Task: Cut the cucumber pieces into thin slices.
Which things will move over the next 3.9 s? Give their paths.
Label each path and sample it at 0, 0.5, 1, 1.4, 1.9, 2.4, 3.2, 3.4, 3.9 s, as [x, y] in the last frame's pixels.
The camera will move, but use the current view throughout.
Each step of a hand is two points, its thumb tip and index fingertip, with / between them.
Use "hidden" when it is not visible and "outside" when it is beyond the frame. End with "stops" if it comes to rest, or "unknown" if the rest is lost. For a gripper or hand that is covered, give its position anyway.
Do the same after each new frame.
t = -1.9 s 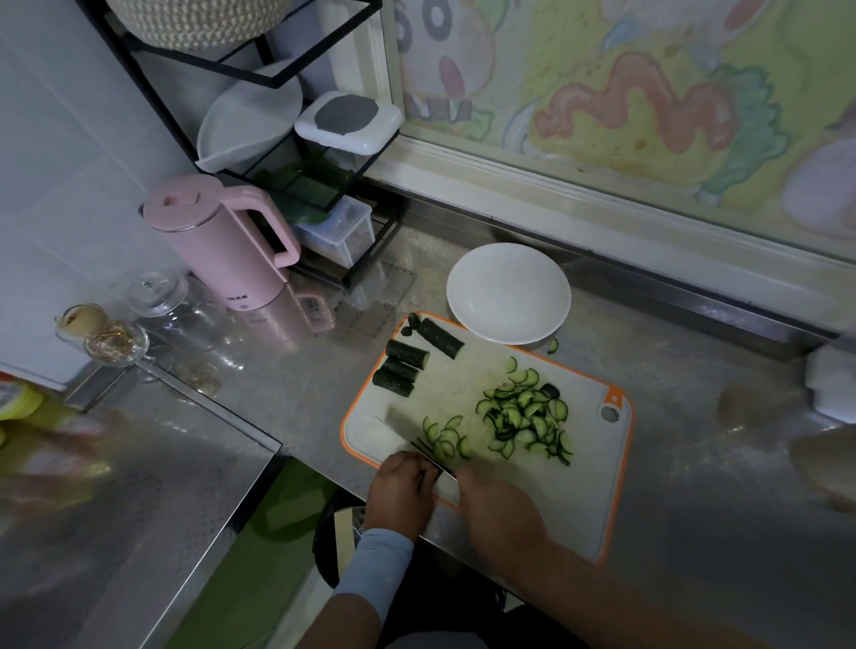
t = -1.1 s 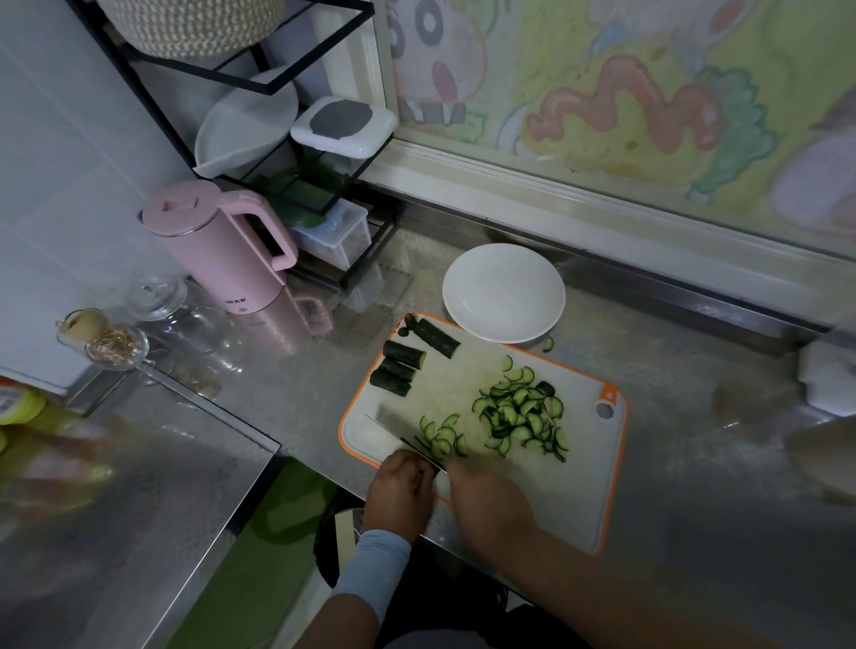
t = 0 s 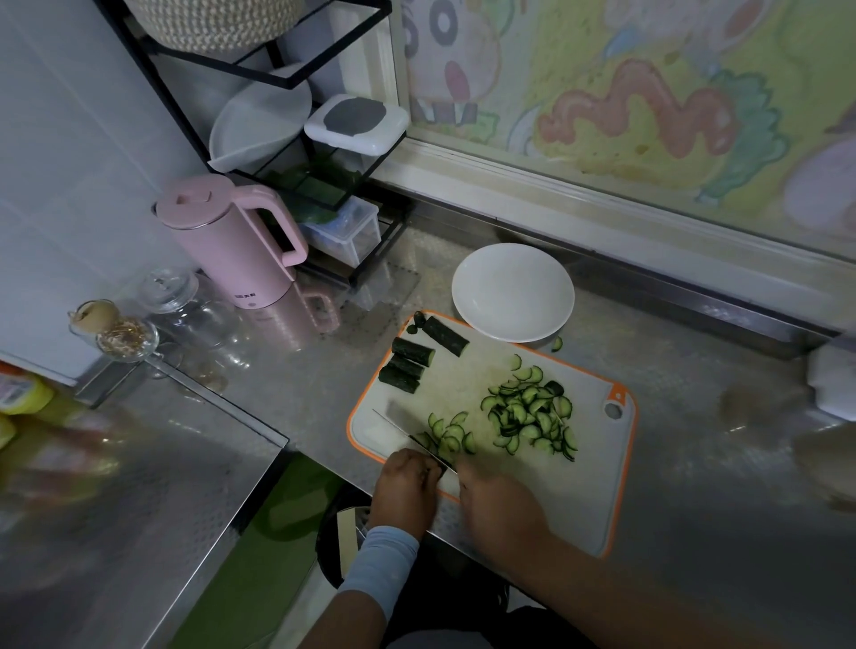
kitchen knife: [423, 447] [444, 466] [415, 444] [443, 468] [415, 446] [422, 455] [416, 450] [418, 445] [436, 462]
right hand: [471, 486]/[459, 460] [493, 557]/[484, 519] [461, 472]/[450, 457] [486, 540]/[487, 511] [461, 522]/[457, 486] [465, 535]/[460, 493] [452, 521]/[455, 492] [455, 519]/[454, 489] [470, 526]/[473, 508]

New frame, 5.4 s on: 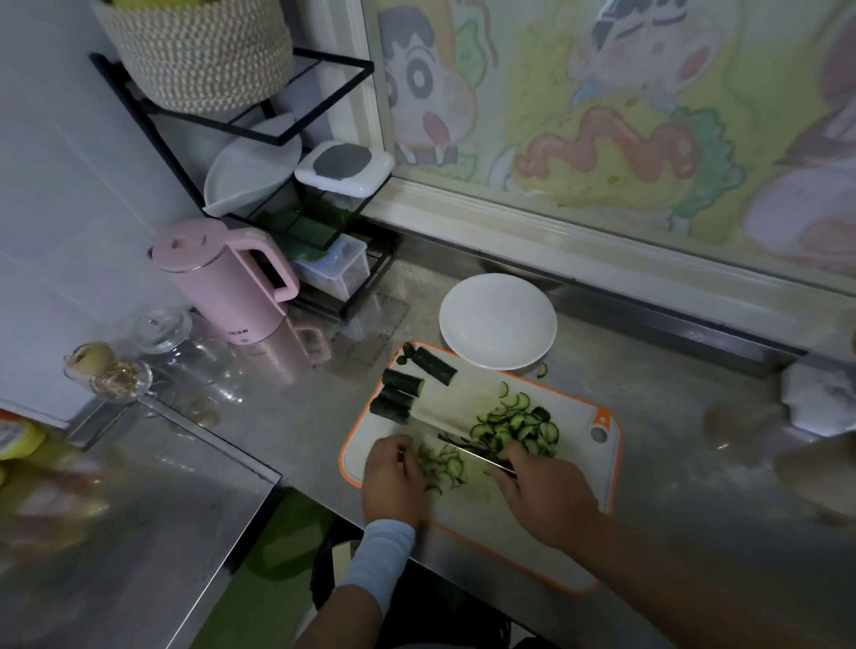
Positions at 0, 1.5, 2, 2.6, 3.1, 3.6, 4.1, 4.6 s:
kitchen knife: [473, 450] [468, 461] [469, 452] [488, 455] [498, 453] [496, 461] [417, 483] [481, 438]
small bunch of cucumber slices: [441, 466] [452, 472] [449, 472] [460, 473] [458, 471] [446, 464] [443, 457] hidden
left hand: [406, 451]/[412, 445] [444, 447]/[447, 436] [440, 441]/[441, 443] [430, 459]/[466, 461] [430, 479]/[464, 458] [425, 456]/[431, 449] [351, 453]/[361, 439] [412, 450]/[420, 423]
right hand: [493, 466]/[501, 461] [517, 463]/[509, 453] [520, 454]/[518, 445] [535, 461]/[539, 455] [546, 461]/[552, 456] [550, 471]/[556, 466] [457, 501]/[463, 514] [513, 472]/[514, 476]

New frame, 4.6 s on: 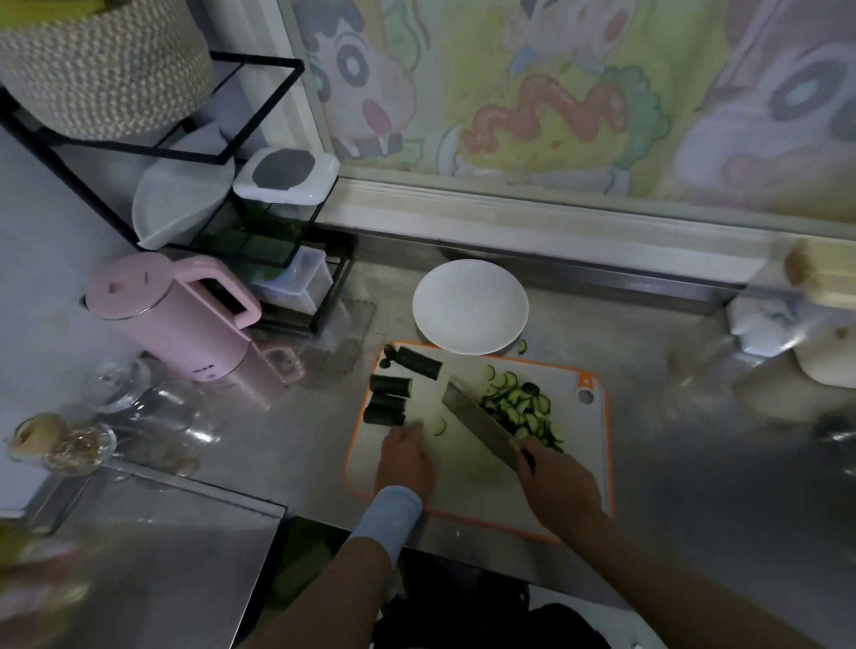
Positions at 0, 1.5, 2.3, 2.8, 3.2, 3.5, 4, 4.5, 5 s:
kitchen knife: [483, 424] [517, 357] [483, 419] [527, 406] [575, 366] [577, 354] [578, 362] [579, 378] [604, 391]
large pile of cucumber slices: [519, 412] [524, 411] [520, 411] [547, 400] [558, 412] stops
left hand: [416, 451]/[418, 422] [445, 420]/[434, 390] [429, 441]/[428, 415] [461, 415]/[466, 391] [520, 385]/[521, 368] [544, 364]/[536, 361] [531, 365]/[529, 368] [515, 373]/[502, 392] [540, 388]/[535, 386]
right hand: [521, 450]/[521, 454] [560, 377]/[562, 381] [508, 464]/[507, 456] [552, 440]/[551, 448] [606, 399]/[610, 409] [612, 383]/[623, 398] [623, 386]/[639, 396] [621, 398]/[650, 409] [652, 418]/[679, 429]

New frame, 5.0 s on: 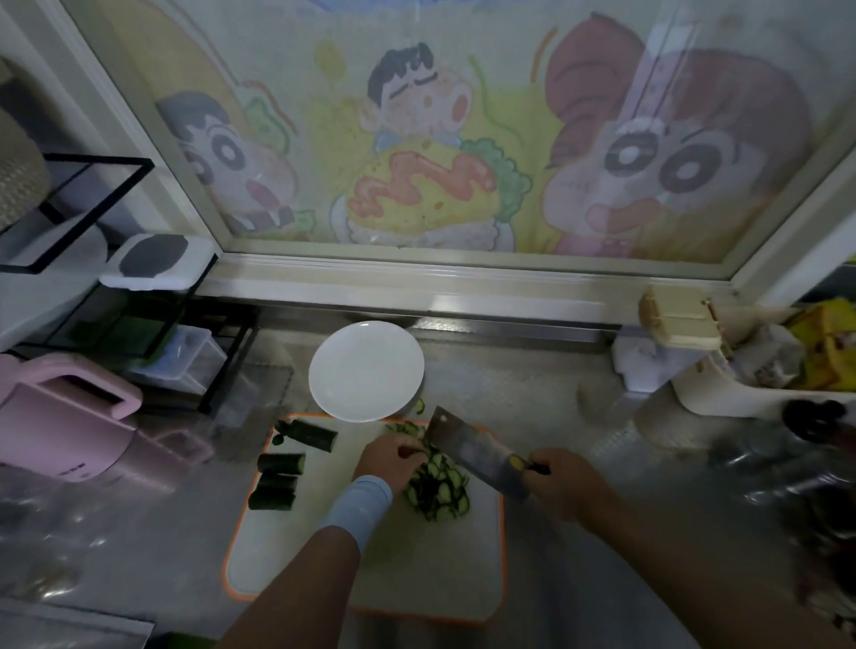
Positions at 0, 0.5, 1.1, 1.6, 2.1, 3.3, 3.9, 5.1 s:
kitchen knife: [479, 452] [478, 431] [343, 453] [309, 489] [338, 504] [340, 518] [320, 513] [342, 523]
dark green cucumber piece: [270, 502] [270, 502] [279, 507] [286, 511] [331, 534] stops
left hand: [424, 453]/[422, 450] [433, 478]/[422, 477] [279, 488]/[286, 474] [284, 507]/[276, 514] [334, 540]/[325, 539] [329, 523]/[340, 509] stops
right hand: [526, 475]/[547, 486] [510, 453]/[527, 473] [384, 472]/[397, 486] [343, 510]/[349, 521] [378, 527]/[377, 517] [378, 541]/[367, 523] [366, 542]/[358, 527] [380, 532]/[372, 526]

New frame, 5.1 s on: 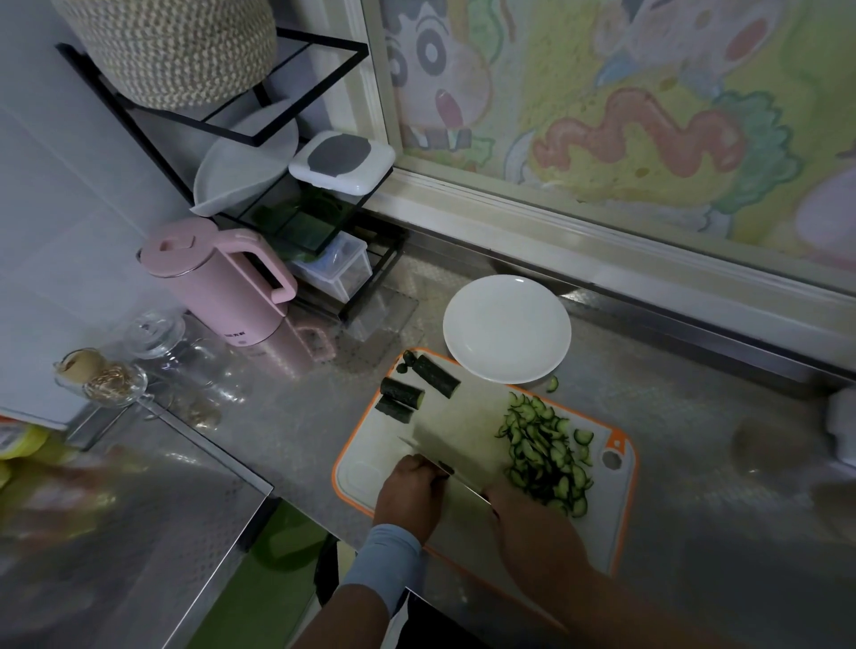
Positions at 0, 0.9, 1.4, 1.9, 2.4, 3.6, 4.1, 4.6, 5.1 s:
kitchen knife: [453, 475] [460, 483] [442, 470] [448, 474] [461, 485] [424, 457] [448, 478] [430, 466] [431, 467]
left hand: [439, 469]/[450, 459] [438, 471]/[446, 462] [441, 471]/[444, 462] [440, 473]/[441, 468] [438, 469]/[443, 461] [437, 492]/[443, 487] [437, 479]/[440, 476] [437, 475]/[441, 470] [439, 507]/[447, 494]
right hand: [491, 500]/[481, 490] [494, 509]/[488, 508] [486, 502]/[477, 494] [483, 514]/[480, 510] [495, 510]/[490, 507] [467, 486]/[461, 476] [485, 500]/[480, 491] [471, 492]/[465, 475] [466, 496]/[465, 484]

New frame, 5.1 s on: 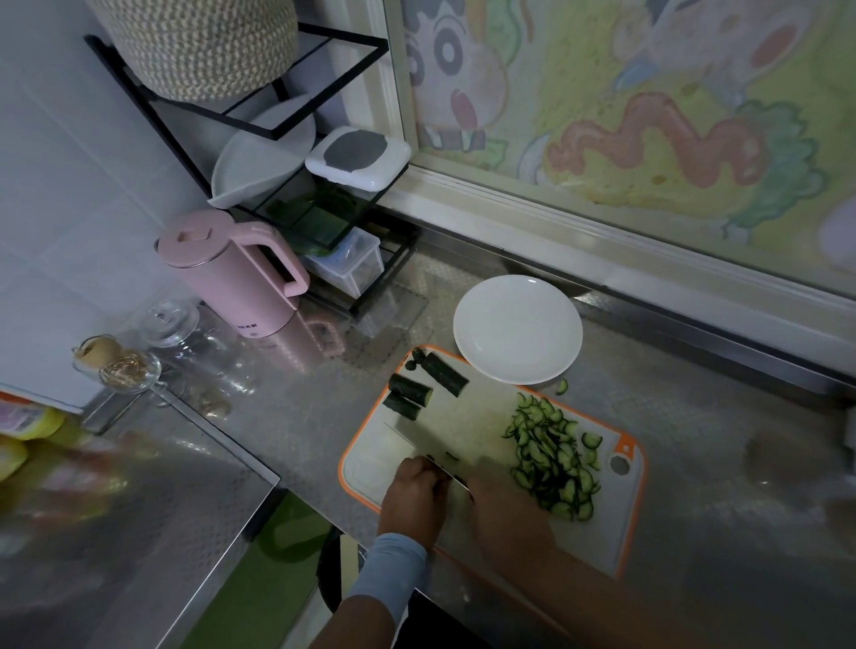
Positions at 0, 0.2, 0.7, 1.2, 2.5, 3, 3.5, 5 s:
kitchen knife: [437, 464] [426, 455] [449, 477] [435, 467] [436, 471] [446, 478] [441, 477] [441, 485]
dark green cucumber piece: [437, 475] [436, 477] [436, 480] [433, 479] [431, 482] [431, 484] stops
left hand: [444, 505]/[452, 491] [440, 501]/[449, 491] [439, 480]/[441, 478] [436, 474]/[441, 471] [439, 499]/[442, 497] [440, 481]/[441, 480] [439, 498]/[443, 493] [436, 497]/[434, 500]
right hand: [471, 495]/[470, 482] [456, 500]/[460, 500] [481, 518]/[482, 515] [464, 494]/[462, 479] [461, 530]/[466, 502] [476, 503]/[473, 493] [474, 519]/[472, 508] [479, 546]/[480, 525]

